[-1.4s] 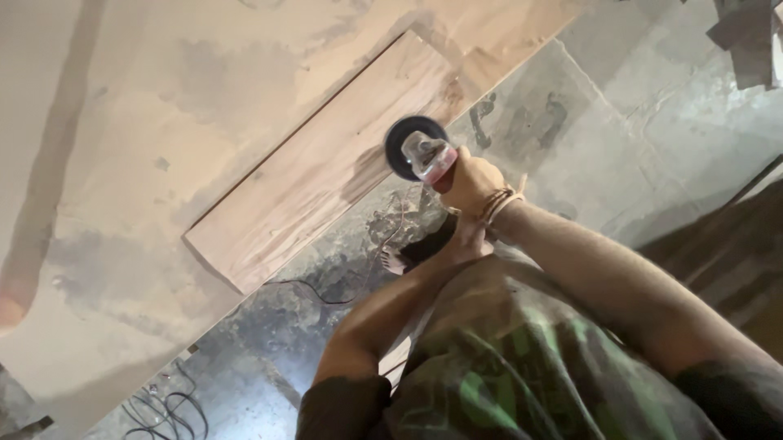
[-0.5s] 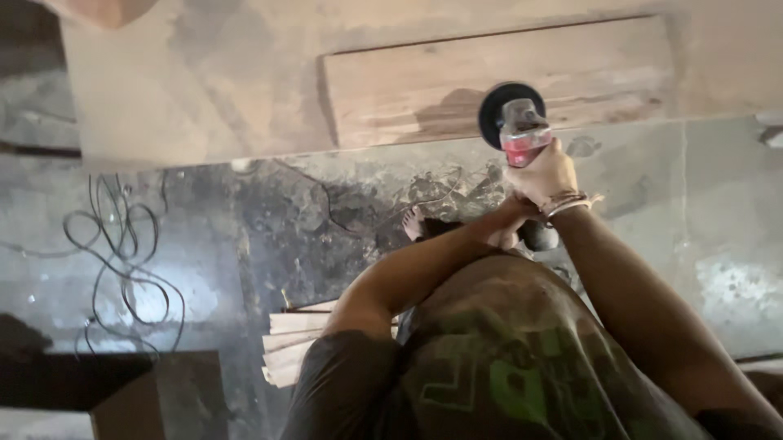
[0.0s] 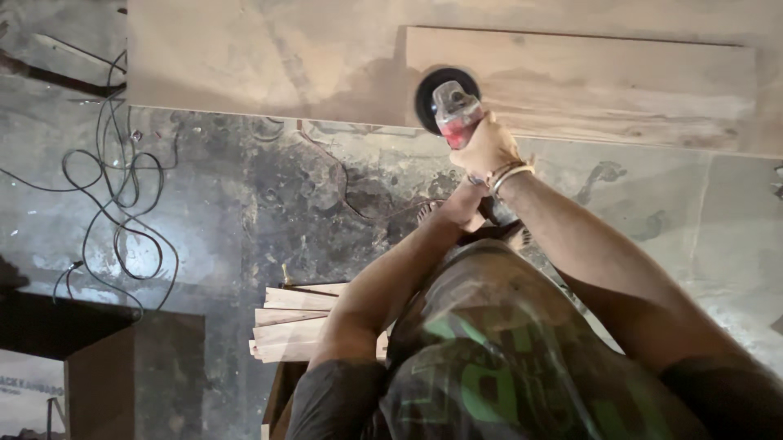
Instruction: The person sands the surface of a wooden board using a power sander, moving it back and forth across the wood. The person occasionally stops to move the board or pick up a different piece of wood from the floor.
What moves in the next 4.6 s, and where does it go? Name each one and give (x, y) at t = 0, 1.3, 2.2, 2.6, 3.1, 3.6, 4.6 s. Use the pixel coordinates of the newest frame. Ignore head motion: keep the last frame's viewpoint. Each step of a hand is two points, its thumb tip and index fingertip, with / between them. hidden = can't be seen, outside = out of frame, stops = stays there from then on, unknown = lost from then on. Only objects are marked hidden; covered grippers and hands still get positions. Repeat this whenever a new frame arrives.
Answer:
red angle grinder with sanding disc: (460, 128) (443, 134) (565, 146) (615, 164) (680, 189) (716, 200) hidden
rectangular wooden board: (580, 88) (580, 88) (580, 88) (580, 88) (580, 88) (580, 88) (588, 138)
left hand: (498, 185)/(502, 174) (488, 185)/(496, 174) (580, 212)/(589, 206) (622, 235)/(629, 232) (677, 265)/(679, 265) (710, 279)/(705, 278) (445, 140)/(417, 132)
right hand: (456, 152)/(483, 124) (443, 156)/(466, 129) (559, 167)/(590, 150) (611, 184)/(640, 171) (672, 210)/(702, 201) (706, 218)/(741, 205) (634, 186)/(628, 195)

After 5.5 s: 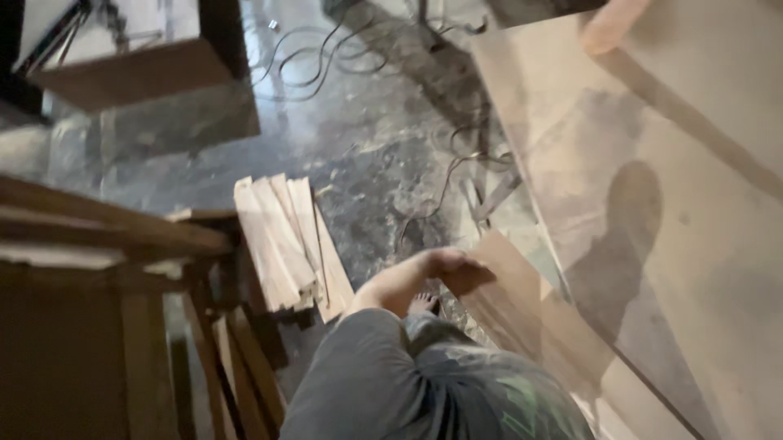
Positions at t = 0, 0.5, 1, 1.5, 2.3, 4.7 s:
red angle grinder with sanding disc: hidden (607, 423) (564, 395) (568, 420) outside outside
rectangular wooden board: (569, 354) (380, 254) (226, 210) (478, 367) stops
left hand: (484, 274)/(490, 277) (295, 215)/(299, 217) (218, 231)/(216, 234) (257, 281)/(264, 293) (565, 295)/(552, 293) unknown
right hand: (670, 384)/(657, 374) (630, 417)/(620, 399) (594, 394)/(585, 371) (584, 414)/(577, 378) outside outside

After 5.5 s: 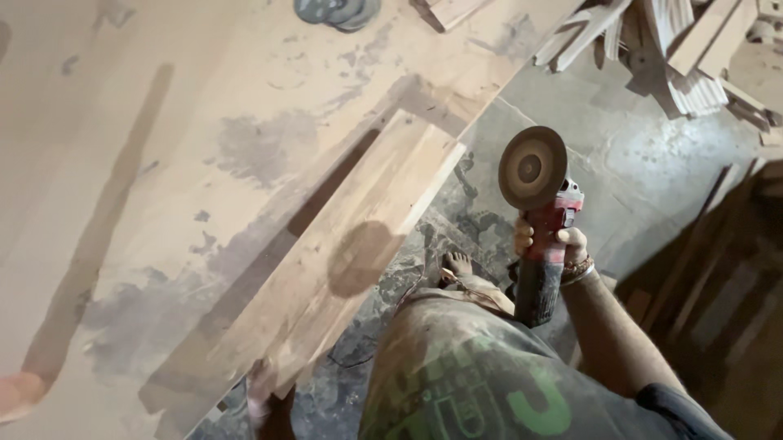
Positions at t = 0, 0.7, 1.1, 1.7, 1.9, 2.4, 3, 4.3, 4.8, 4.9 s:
red angle grinder with sanding disc: (548, 230) (559, 218) (556, 216) (553, 199) (544, 200) (542, 202) (554, 192) (521, 162) (383, 227) (357, 248)
wooden board with staggered ends: (336, 251) (330, 224) (326, 209) (324, 191) (320, 190) (320, 200) (311, 204) stops
left hand: (282, 365)/(266, 361) (269, 340)/(252, 317) (239, 297)/(233, 302) (246, 295)/(238, 303) (279, 289)/(225, 293) (295, 304)/(236, 291) (375, 228)/(339, 198) (481, 237)/(464, 226) (424, 293)/(402, 264) (401, 309)/(387, 276)
right hand: (562, 234)/(526, 211) (579, 229)/(541, 207) (577, 230)/(535, 206) (574, 215)/(534, 199) (566, 212)/(528, 197) (563, 211)/(527, 198) (574, 201)/(534, 186) (530, 172)/(501, 161) (376, 254)/(371, 238) (349, 274)/(350, 259)

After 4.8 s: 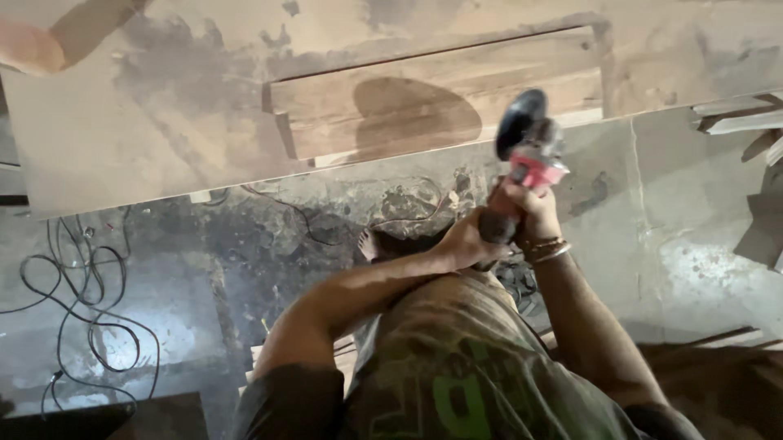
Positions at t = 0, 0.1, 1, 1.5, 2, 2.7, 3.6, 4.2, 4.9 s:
red angle grinder with sanding disc: (526, 171) (482, 171) (446, 169) (530, 167) (585, 151) (451, 142) (366, 179) (490, 175) (563, 186)
left hand: (508, 254)/(501, 214) (480, 252)/(480, 214) (481, 232)/(483, 205) (552, 235)/(552, 215) (591, 209)/(596, 194) (470, 208)/(478, 197) (422, 241)/(424, 222) (527, 244)/(531, 235) (594, 254)/(594, 245)
right hand: (511, 191)/(509, 172) (463, 188)/(466, 176) (438, 190)/(457, 165) (520, 187)/(533, 169) (565, 164)/(570, 158) (436, 163)/(449, 157) (372, 206)/(388, 181) (487, 198)/(504, 177) (554, 209)/(565, 188)

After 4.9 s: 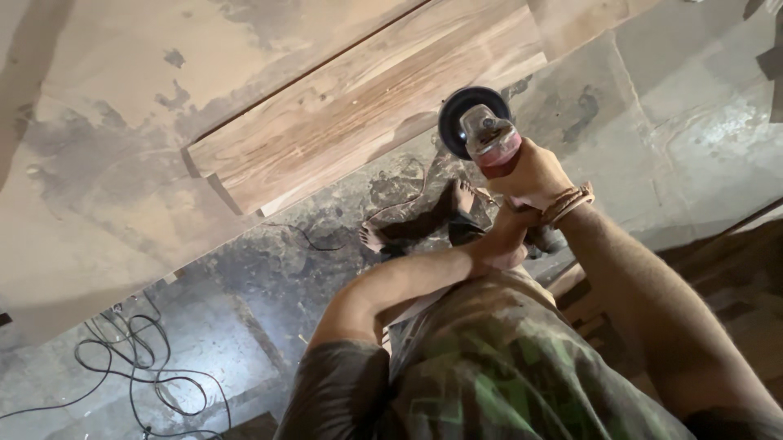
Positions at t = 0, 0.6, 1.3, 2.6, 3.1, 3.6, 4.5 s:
red angle grinder with sanding disc: (495, 149) (507, 118) (287, 193) (355, 159) (410, 130) (480, 109) (584, 50)
left hand: (546, 214)/(545, 203) (535, 190)/(543, 169) (382, 257)/(368, 228) (418, 211)/(418, 184) (468, 193)/(472, 171) (532, 181)/(535, 161) (632, 118)/(631, 93)
right hand: (487, 181)/(498, 150) (492, 145)/(500, 138) (294, 227)/(292, 204) (356, 190)/(371, 167) (409, 161)/(425, 133) (475, 146)/(491, 123) (575, 87)/(585, 74)

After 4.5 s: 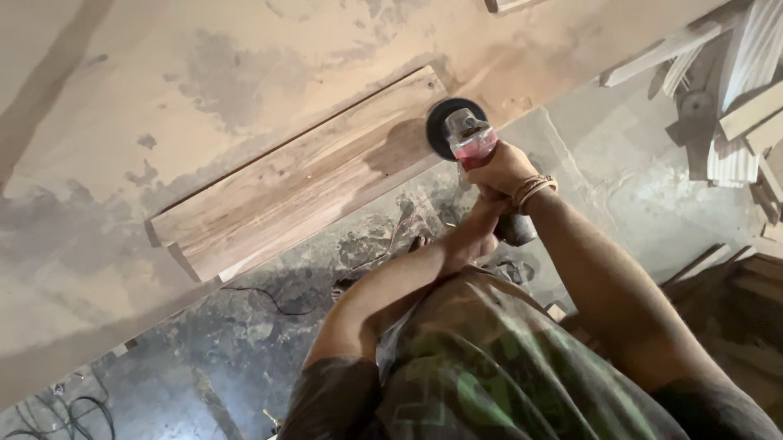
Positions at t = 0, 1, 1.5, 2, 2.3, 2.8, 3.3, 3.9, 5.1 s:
red angle grinder with sanding disc: (475, 147) (300, 198) (294, 200) (393, 156) (442, 138) (468, 129) (380, 152) (274, 198) (330, 179)
left hand: (519, 201)/(518, 179) (353, 241)/(358, 228) (358, 237)/(364, 225) (425, 208)/(434, 197) (476, 191)/(480, 180) (502, 181)/(505, 174) (423, 206)/(429, 193) (332, 232)/(330, 211) (396, 204)/(392, 190)
right hand: (469, 176)/(479, 164) (301, 227)/(313, 212) (304, 231)/(311, 201) (389, 177)/(398, 170) (434, 165)/(451, 147) (456, 153)/(474, 141) (376, 178)/(388, 160) (281, 225)/(291, 192) (329, 209)/(333, 174)

